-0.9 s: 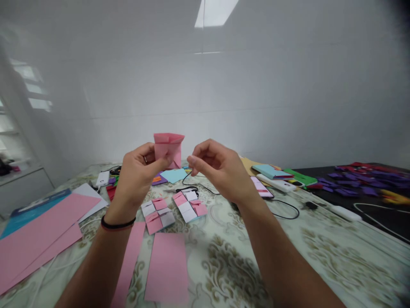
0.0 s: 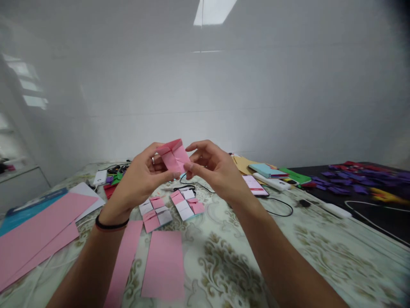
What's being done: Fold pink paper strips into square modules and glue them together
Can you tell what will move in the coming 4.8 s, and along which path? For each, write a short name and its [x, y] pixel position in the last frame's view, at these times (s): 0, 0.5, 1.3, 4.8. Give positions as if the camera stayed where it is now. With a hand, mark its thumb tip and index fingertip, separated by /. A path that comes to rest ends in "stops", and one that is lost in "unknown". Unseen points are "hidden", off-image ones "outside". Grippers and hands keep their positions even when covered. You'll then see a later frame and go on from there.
folded pink paper module: [174, 157] [178, 208] [179, 231] [183, 236]
left hand: [186, 174]/[177, 150] [173, 221]/[168, 207] [174, 240]/[177, 242] unknown
right hand: [183, 164]/[187, 154] [180, 226]/[183, 207] [180, 241]/[182, 244] [193, 239]/[187, 241]

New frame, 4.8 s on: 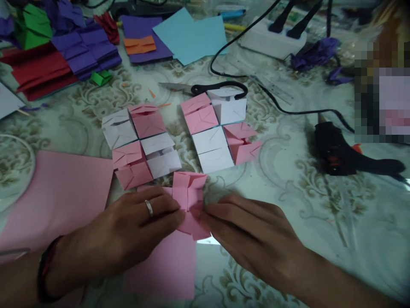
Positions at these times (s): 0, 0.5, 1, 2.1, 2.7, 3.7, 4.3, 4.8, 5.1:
folded pink paper module: [190, 204] [189, 203] [188, 202] [238, 233] [230, 244] [219, 265] [182, 230] [177, 225] [185, 218]
right hand: [213, 221]/[199, 218] [215, 228]/[197, 218] [216, 230]/[201, 219] [197, 257]/[211, 255] [192, 243]/[205, 252] [189, 272]/[205, 283] [180, 267]/[199, 275] [206, 247]/[221, 215] [199, 236]/[197, 205]

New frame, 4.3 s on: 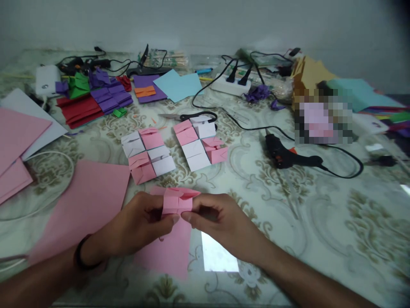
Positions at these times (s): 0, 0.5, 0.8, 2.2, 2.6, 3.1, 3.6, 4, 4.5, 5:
folded pink paper module: [179, 202] [175, 194] [180, 194] [182, 206] [183, 216] [175, 201] [168, 197] [167, 198] [171, 205] [175, 209]
left hand: [177, 216]/[173, 231] [179, 208]/[177, 213] [173, 203]/[167, 191] [168, 206]/[174, 206] [171, 207]/[177, 206] [163, 200]/[163, 197] [159, 191]/[158, 182] [156, 192]/[159, 190] [164, 204]/[175, 188] [167, 212]/[180, 196]
right hand: [177, 216]/[190, 226] [192, 203]/[198, 183] [189, 201]/[187, 186] [194, 207]/[186, 188] [182, 209]/[178, 205] [182, 204]/[171, 198] [180, 194]/[161, 183] [186, 203]/[155, 193] [175, 204]/[167, 200] [176, 203]/[168, 197]

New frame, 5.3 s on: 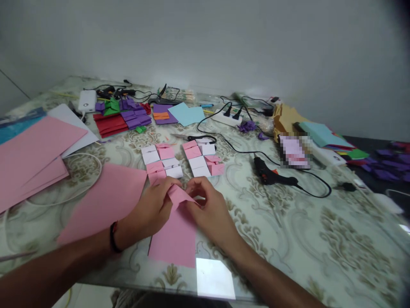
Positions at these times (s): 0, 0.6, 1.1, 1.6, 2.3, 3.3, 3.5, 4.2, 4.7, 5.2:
folded pink paper module: [180, 196] [180, 196] [200, 206] [202, 213] [191, 214] [187, 204] [184, 197] [183, 200] [181, 207] [184, 210]
left hand: [167, 198]/[182, 187] [165, 194]/[174, 182] [179, 213]/[188, 205] [183, 205]/[186, 200] [183, 195]/[181, 203] [185, 200]/[178, 205] [181, 194]/[171, 202] [182, 192]/[172, 203] [183, 201]/[174, 210] [181, 199]/[171, 214]
right hand: [186, 201]/[186, 190] [189, 200]/[192, 181] [197, 195]/[202, 185] [193, 201]/[192, 198] [192, 202]/[184, 195] [188, 192]/[189, 198] [190, 188]/[189, 193] [189, 190]/[190, 196] [185, 196]/[185, 199] [185, 203]/[187, 205]

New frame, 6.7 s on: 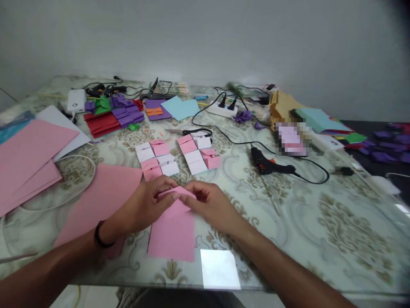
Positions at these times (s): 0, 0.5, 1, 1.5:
folded pink paper module: [177, 201] [177, 198] [179, 201] [178, 211]
left hand: [176, 192]/[172, 196] [172, 185]/[154, 198] [175, 188]/[169, 201] [177, 196]/[177, 203]
right hand: [178, 195]/[184, 202] [180, 197]/[192, 199] [177, 189]/[183, 196] [184, 202]/[186, 203]

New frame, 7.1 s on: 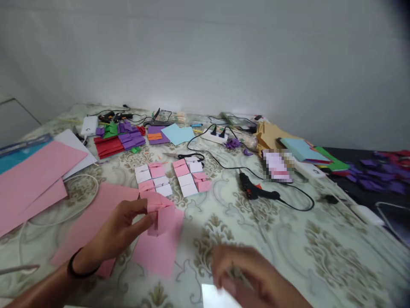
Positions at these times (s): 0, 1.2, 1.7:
folded pink paper module: [158, 213] [179, 225] [172, 223]
left hand: [156, 212]/[156, 226] [184, 218]/[186, 226] [174, 211]/[171, 226]
right hand: [214, 257]/[211, 271] [183, 213]/[186, 218] [191, 213]/[194, 215]

